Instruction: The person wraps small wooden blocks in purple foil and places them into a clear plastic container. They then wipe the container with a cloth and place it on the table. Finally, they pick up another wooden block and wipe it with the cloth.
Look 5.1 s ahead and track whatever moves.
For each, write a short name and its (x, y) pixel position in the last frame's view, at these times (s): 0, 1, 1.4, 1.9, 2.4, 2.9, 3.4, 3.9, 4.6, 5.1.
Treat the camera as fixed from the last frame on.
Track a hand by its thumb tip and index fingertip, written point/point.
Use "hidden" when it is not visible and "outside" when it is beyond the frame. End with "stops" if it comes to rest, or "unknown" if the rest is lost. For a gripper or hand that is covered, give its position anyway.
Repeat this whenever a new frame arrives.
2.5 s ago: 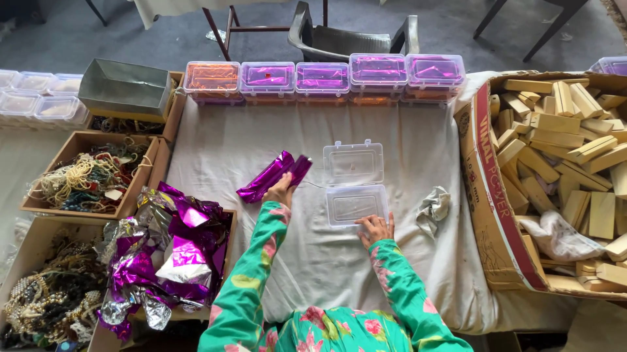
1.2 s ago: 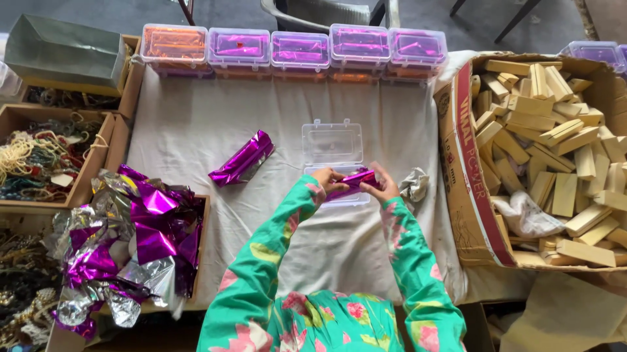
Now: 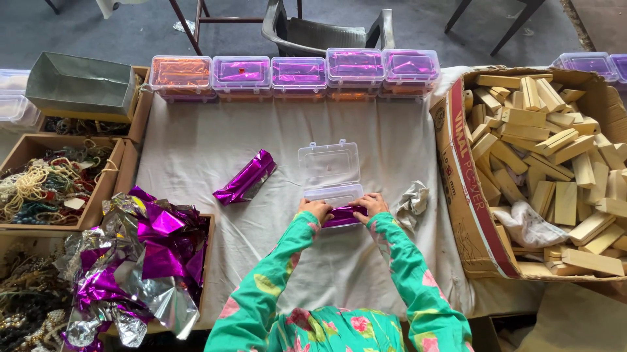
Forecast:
rolled purple foil piece: (245, 178) (246, 178) (249, 173) (260, 171) (323, 190) (331, 194) (335, 196) (337, 193) (335, 197) (334, 200)
left hand: (333, 217)/(333, 211) (273, 182)/(261, 162) (249, 186)/(237, 161) (263, 185)/(249, 170) (324, 196)/(324, 189) (332, 202)/(332, 195) (338, 203)/(330, 194) (343, 203)/(323, 192) (333, 198)/(328, 190) (325, 198)/(319, 195)
right hand: (354, 215)/(350, 203) (358, 208)/(355, 196) (360, 205)/(357, 195) (357, 204)/(356, 194) (333, 201)/(338, 183) (345, 198)/(340, 192) (345, 195)/(344, 188) (335, 198)/(339, 190) (334, 205)/(333, 191) (350, 200)/(348, 190)

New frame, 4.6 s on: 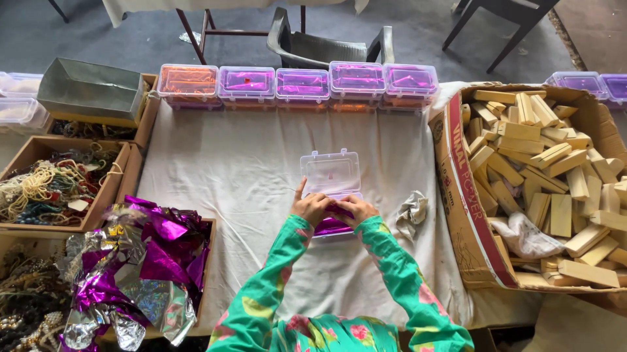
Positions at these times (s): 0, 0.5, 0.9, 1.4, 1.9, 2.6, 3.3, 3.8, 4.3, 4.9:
left hand: (334, 210)/(329, 202) (326, 210)/(321, 207) (322, 208)/(316, 207) (326, 208)/(321, 207) (323, 206)/(318, 206) (309, 216)/(300, 205) (313, 226)/(295, 205) (311, 228)/(295, 208) (318, 213)/(318, 201) (311, 208)/(308, 201)
right hand: (335, 216)/(334, 203) (351, 211)/(349, 201) (359, 206)/(358, 198) (351, 207)/(350, 199) (347, 205)/(347, 200) (362, 207)/(366, 194) (360, 217)/(363, 194) (359, 219)/(365, 198) (359, 207)/(357, 192) (361, 203)/(359, 195)

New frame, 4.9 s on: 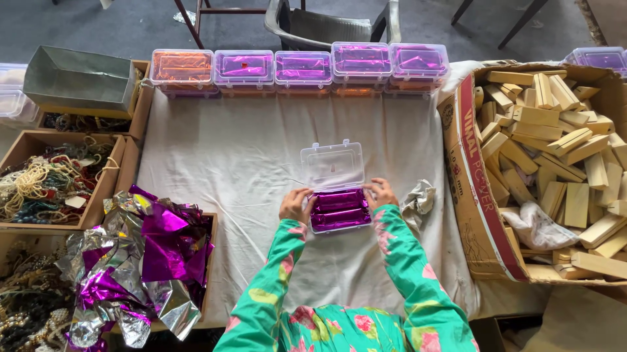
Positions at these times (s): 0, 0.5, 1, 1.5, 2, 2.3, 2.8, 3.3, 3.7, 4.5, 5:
small white cloth: (418, 201) (418, 201) (418, 201) (418, 201) (418, 201) (418, 201) (418, 201) (418, 201) (418, 201) (411, 197) (353, 206)
left hand: (314, 198)/(310, 191) (309, 196)/(305, 190) (310, 195)/(304, 190) (310, 196)/(299, 182) (314, 198)/(316, 187) (331, 226)/(314, 189) (329, 231)/(319, 191) (327, 231)/(319, 192) (322, 221)/(334, 204) (338, 225)/(332, 203) (356, 215)/(339, 186)
right hand: (365, 192)/(364, 183) (366, 189)/(362, 172) (365, 190)/(364, 174) (358, 191)/(359, 180) (354, 196)/(354, 179) (343, 219)/(355, 180) (343, 232)/(353, 180) (344, 231)/(349, 185) (341, 227)/(339, 197) (415, 197)/(413, 190) (361, 207)/(358, 188)

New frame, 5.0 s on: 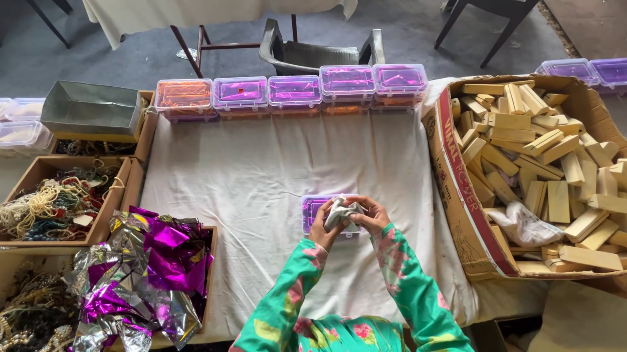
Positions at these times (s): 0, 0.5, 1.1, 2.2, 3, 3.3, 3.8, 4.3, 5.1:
small white cloth: (342, 213) (347, 220) (336, 219) (321, 216) (323, 214) (313, 215) (321, 216) (327, 222) (312, 215)
left hand: (348, 224)/(330, 198) (332, 225)/(333, 214) (330, 218)/(326, 213) (317, 236)/(304, 215) (320, 238)/(298, 216) (318, 238)/(295, 216) (318, 238)/(293, 214) (322, 240)/(299, 216) (312, 235)/(301, 215)
right hand: (352, 216)/(348, 199) (361, 205)/(360, 192) (341, 226)/(335, 211) (328, 224)/(325, 206) (318, 234)/(319, 211) (311, 237)/(319, 209) (316, 245)/(326, 210) (320, 249)/(327, 211) (300, 249)/(311, 210)

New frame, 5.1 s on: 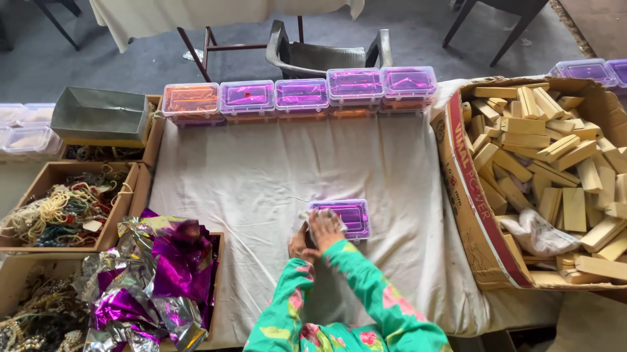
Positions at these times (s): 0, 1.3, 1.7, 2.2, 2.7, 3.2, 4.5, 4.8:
small white cloth: (318, 219) (339, 216) (316, 211) (338, 223) (320, 218) (321, 223) (321, 209) (325, 230)
right hand: (306, 253)/(317, 214) (324, 249)/(336, 209) (311, 241)/(318, 202) (332, 256)/(335, 216) (306, 251)/(311, 212) (316, 255)/(322, 215) (313, 233)/(323, 197) (320, 262)/(325, 221)

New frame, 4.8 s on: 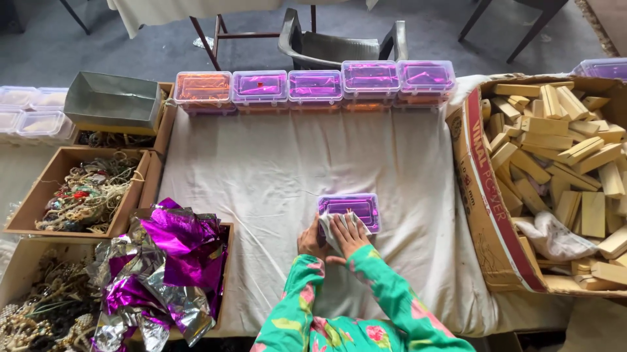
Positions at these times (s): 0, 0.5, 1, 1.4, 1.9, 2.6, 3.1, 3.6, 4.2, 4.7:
small white cloth: (334, 227) (321, 213) (332, 222) (332, 210) (355, 215) (337, 230) (329, 205) (364, 213) (369, 222) (378, 230)
left hand: (335, 242)/(316, 214) (328, 237)/(313, 218) (333, 240)/(313, 214) (331, 236)/(317, 218) (338, 241)/(315, 216) (333, 242)/(317, 218) (331, 240)/(317, 219) (340, 238)/(317, 214) (342, 236)/(319, 212) (343, 222)/(326, 214)
right hand: (328, 259)/(335, 217) (314, 239)/(321, 205) (325, 258)/(335, 214) (322, 242)/(335, 202) (340, 251)/(356, 209) (334, 267)/(336, 223) (320, 239)/(331, 198) (352, 241)/(367, 206) (370, 237)/(375, 216) (381, 232)/(382, 223)

